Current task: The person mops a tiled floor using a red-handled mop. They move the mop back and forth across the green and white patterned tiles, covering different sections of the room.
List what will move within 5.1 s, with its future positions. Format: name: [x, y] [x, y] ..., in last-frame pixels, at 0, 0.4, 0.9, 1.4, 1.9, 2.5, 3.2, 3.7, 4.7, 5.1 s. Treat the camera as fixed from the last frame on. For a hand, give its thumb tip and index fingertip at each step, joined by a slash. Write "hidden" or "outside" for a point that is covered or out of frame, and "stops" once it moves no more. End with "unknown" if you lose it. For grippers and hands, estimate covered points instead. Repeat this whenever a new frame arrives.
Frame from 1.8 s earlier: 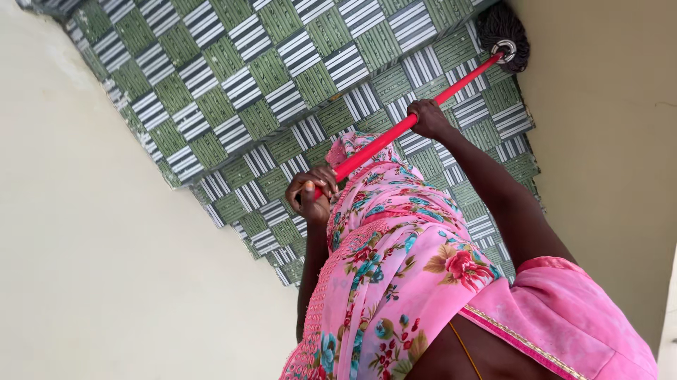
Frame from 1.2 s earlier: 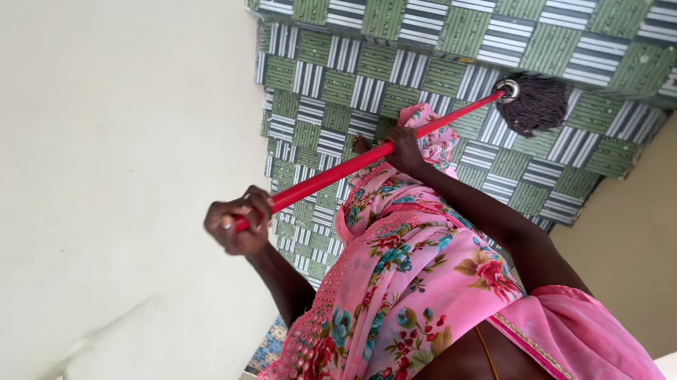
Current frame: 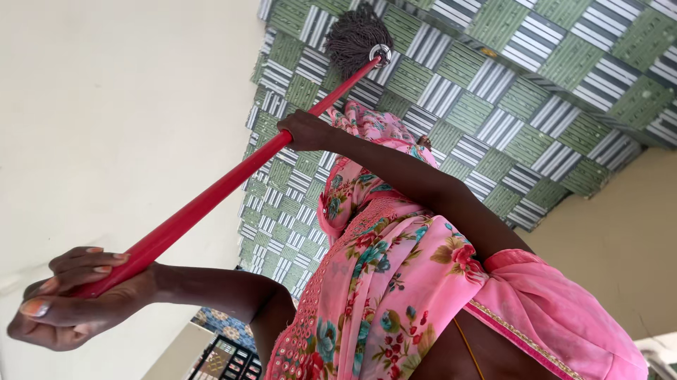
red-handled string mop: [317, 110] [513, 157] [570, 196] [453, 101] [203, 23] [219, 35] [480, 122] [579, 231] [333, 129] [356, 158]
left hand: [34, 303]/[55, 285] [329, 144]/[337, 150] [468, 150]/[474, 147] [226, 104]/[243, 92] outside/[13, 186] outside outside [545, 197]/[566, 188] unknown
right hand: [288, 142]/[289, 136] [446, 151]/[449, 142] [510, 169]/[515, 175] [386, 95]/[397, 103] [197, 80]/[205, 76] [186, 69]/[191, 65] [413, 88]/[415, 88] [536, 163]/[532, 175] [295, 122]/[302, 120] [313, 138]/[319, 138]

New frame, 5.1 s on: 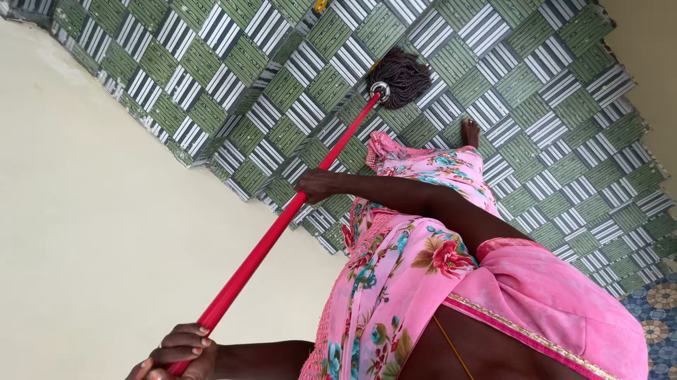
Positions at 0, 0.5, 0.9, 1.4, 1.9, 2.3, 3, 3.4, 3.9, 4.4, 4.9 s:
red-handled string mop: [325, 166] [480, 17] [505, 1] [387, 158] [291, 286] [304, 297] [451, 124] [515, 78] [345, 208] [260, 326] [264, 325]
left hand: [158, 371]/[170, 350] [367, 175]/[369, 163] [416, 155]/[422, 146] outside/[341, 359] outside outside [357, 264]/[356, 257] [426, 174]/[423, 163] outside outside outside
right hand: [306, 200]/[310, 195] [441, 73]/[442, 70] [469, 59]/[469, 55] [393, 183]/[391, 181] [334, 282]/[330, 280] [343, 297]/[336, 293] [437, 138]/[440, 131] [476, 88]/[487, 83] [352, 206]/[359, 203] [297, 319]/[298, 311] [303, 315]/[302, 312]

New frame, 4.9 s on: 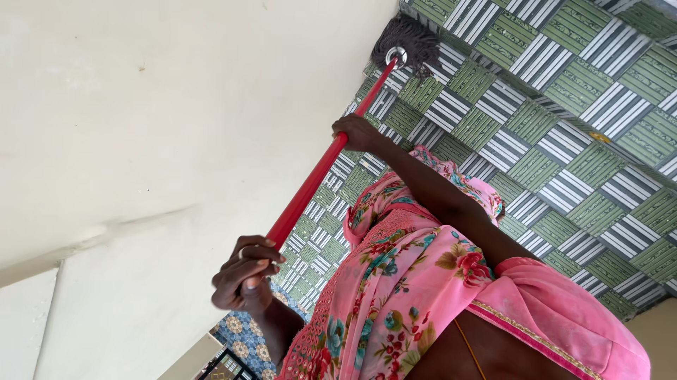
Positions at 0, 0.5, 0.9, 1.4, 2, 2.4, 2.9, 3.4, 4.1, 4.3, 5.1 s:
red-handled string mop: [360, 112] [342, 120] [369, 121] [536, 159] outside outside [605, 299] [567, 278] [662, 375] [659, 375] [491, 269]
left hand: [254, 286]/[265, 261] [251, 291]/[259, 268] [205, 261]/[212, 232] [324, 159]/[343, 122] outside outside outside [632, 302]/[627, 288] outside outside [369, 302]/[381, 299]
right hand: [335, 138]/[340, 136] [315, 155]/[326, 152] [326, 148]/[328, 145] [443, 141]/[443, 142] [671, 255]/[673, 262] [663, 252]/[667, 266] [561, 204]/[559, 214] [509, 198]/[515, 201] [597, 306]/[600, 310] [588, 306]/[592, 310] [439, 239]/[445, 239]

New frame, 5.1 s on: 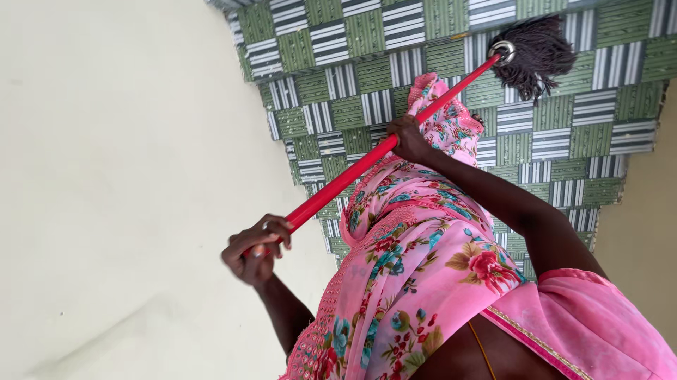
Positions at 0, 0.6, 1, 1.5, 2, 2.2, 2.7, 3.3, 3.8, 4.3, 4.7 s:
red-handled string mop: [421, 117] [240, 203] [284, 187] [532, 127] outside [664, 110] [606, 182] [440, 193] [417, 168] [517, 165] [642, 172]
left hand: [260, 247]/[275, 235] outside/[195, 369] outside [330, 219]/[335, 190] outside outside [540, 294]/[540, 256] [313, 351]/[313, 346] [252, 256]/[238, 252] [360, 276]/[349, 266] [532, 293]/[535, 284]
right hand: [388, 145]/[393, 140] [266, 225]/[265, 221] [278, 222]/[277, 213] [447, 129]/[451, 122] outside [650, 98]/[664, 94] [525, 108]/[531, 117] [373, 133]/[381, 135] [362, 143]/[367, 144] [447, 152]/[452, 145] [565, 150]/[574, 150]

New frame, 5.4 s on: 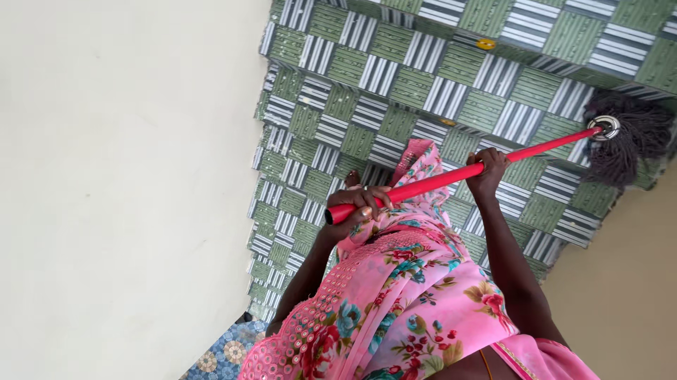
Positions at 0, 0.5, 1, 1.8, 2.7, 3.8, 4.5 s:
red-handled string mop: [512, 157] [275, 115] [200, 122] [369, 166] [515, 218] [192, 113] [307, 146]
left hand: [368, 211]/[365, 219] [136, 268]/[154, 268] [131, 286]/[137, 278] [141, 267]/[147, 247] [391, 170]/[400, 127] outside/[16, 143] outside
right hand: [469, 156]/[474, 163] [276, 137]/[284, 140] [230, 160]/[230, 152] [326, 183]/[329, 178] [459, 195]/[466, 193] [179, 134]/[185, 130] [265, 136]/[273, 132]

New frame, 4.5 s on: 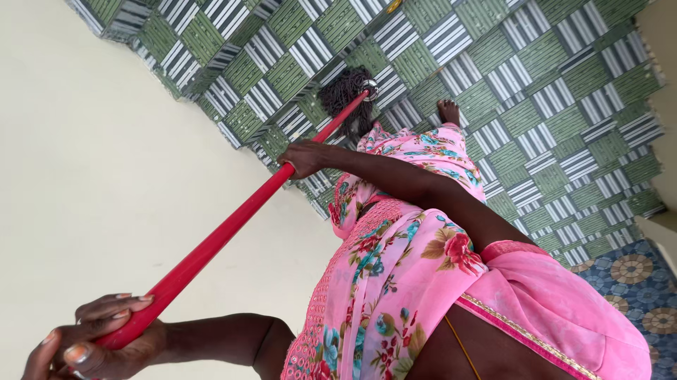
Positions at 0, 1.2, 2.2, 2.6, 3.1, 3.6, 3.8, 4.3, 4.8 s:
red-handled string mop: [319, 138] [365, 132] [305, 238] [304, 252] [324, 288] [305, 279] [317, 293] [327, 317] [296, 304]
left hand: [74, 350]/[56, 332] [292, 344]/[288, 339] [415, 326]/[408, 317] [420, 348]/[415, 336] outside outside outside outside outside
right hand: [292, 178]/[293, 169] [375, 162]/[373, 160] [337, 214]/[333, 214] [332, 236]/[327, 232] [350, 283]/[347, 283] [332, 267]/[330, 268] [343, 281]/[339, 283] [354, 306]/[350, 309] [314, 270]/[313, 269]

